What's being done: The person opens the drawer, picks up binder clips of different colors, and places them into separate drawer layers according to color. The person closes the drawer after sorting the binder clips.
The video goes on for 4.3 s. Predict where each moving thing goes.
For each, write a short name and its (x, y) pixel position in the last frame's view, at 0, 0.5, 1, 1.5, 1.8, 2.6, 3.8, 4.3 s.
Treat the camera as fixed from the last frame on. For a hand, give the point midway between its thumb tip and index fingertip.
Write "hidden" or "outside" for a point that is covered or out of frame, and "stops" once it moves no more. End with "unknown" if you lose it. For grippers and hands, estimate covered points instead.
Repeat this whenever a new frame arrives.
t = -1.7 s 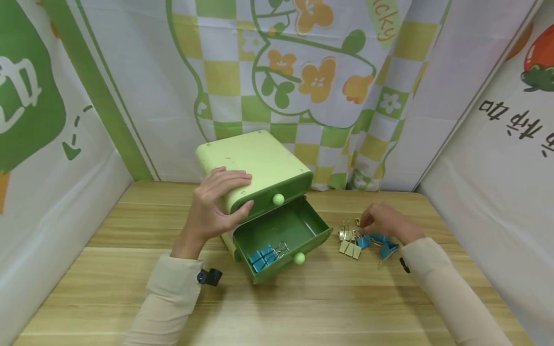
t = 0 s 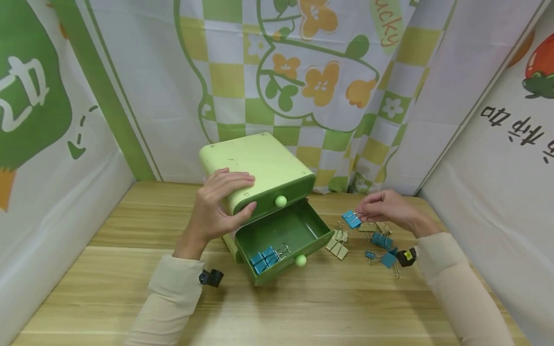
blue binder clip: (351, 220) (322, 216) (297, 232) (283, 244) stops
right hand: (347, 209) (320, 204) (295, 219) (280, 231) (277, 233) (327, 219) (367, 252) (359, 255)

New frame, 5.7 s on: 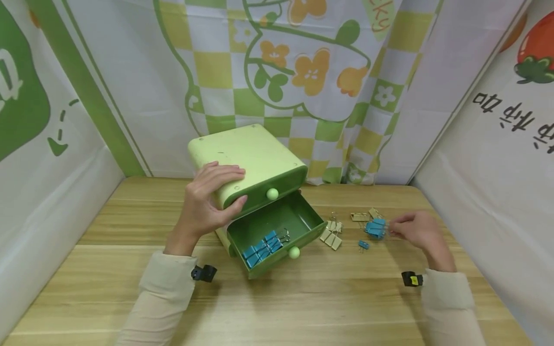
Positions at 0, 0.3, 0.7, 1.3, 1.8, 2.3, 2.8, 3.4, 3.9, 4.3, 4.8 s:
large blue binder clip: (376, 226) (380, 215) (366, 213) (321, 203) (292, 218) (283, 235) stops
right hand: (379, 224) (384, 211) (372, 200) (327, 187) (294, 202) (284, 218) (292, 209) (323, 216) (349, 238) (357, 243) (353, 238)

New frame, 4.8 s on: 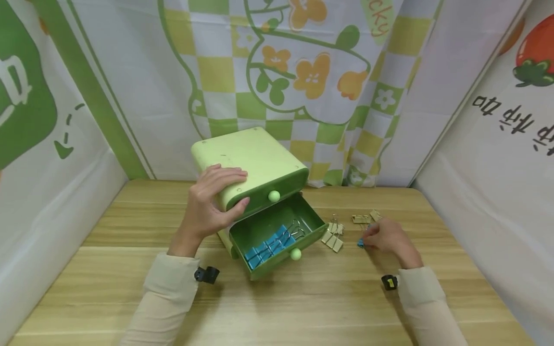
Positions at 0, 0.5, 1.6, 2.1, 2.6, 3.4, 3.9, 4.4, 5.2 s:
small blue binder clip: (361, 243) (355, 226) (303, 222) (293, 236) stops
blue binder clip: (375, 232) (375, 232) (375, 232) (375, 232) (375, 232) (375, 232) (373, 235) (366, 246) (347, 225)
right hand: (354, 240) (349, 226) (301, 219) (291, 226) (312, 206) (369, 209) (371, 221) (362, 235) (348, 217)

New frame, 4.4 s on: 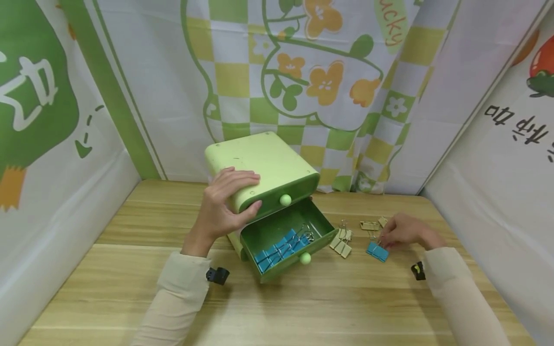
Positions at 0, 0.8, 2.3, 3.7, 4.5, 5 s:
green middle drawer with round knob: (288, 239) (288, 239) (288, 239) (288, 240) (281, 230) (277, 223)
blue binder clip: (377, 252) (358, 230) (300, 225) (300, 227) hidden hidden
right hand: (371, 241) (357, 222) (299, 210) (299, 264) (283, 241) (276, 231)

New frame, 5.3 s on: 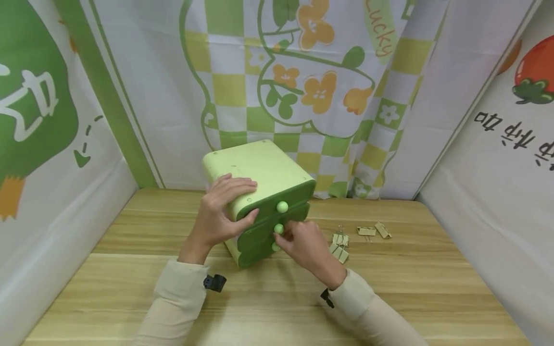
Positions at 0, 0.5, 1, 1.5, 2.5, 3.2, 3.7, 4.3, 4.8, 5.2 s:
green bottom drawer with round knob: (267, 251) (268, 250) (268, 249) (273, 251) (283, 264) stops
large pale yellow binder clip: (339, 253) (339, 253) (339, 253) (339, 253) (339, 253) (339, 253) (339, 253) (339, 254) (335, 253) (337, 236)
right hand: (272, 236) (271, 246) (270, 248) (276, 256) (295, 281) (312, 269) (341, 234) (334, 240) (334, 245) (337, 229)

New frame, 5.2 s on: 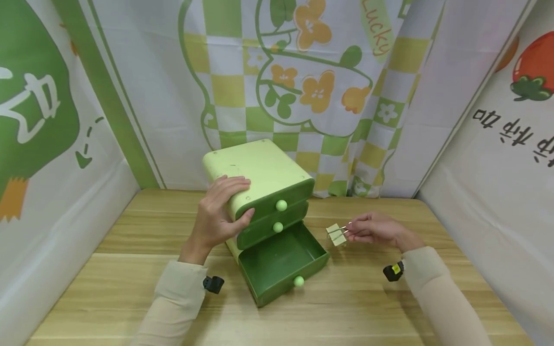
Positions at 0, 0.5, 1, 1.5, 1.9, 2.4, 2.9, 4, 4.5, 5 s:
large pale yellow binder clip: (336, 235) (318, 230) (285, 257) (261, 278) stops
pale yellow binder clip: (340, 239) (340, 239) (340, 239) (340, 239) (340, 239) (340, 239) (340, 239) (338, 241) (331, 238) (319, 231)
right hand: (336, 228) (319, 224) (286, 244) (262, 264) (264, 263) (296, 231) (320, 229) (327, 227) (323, 227) (320, 220)

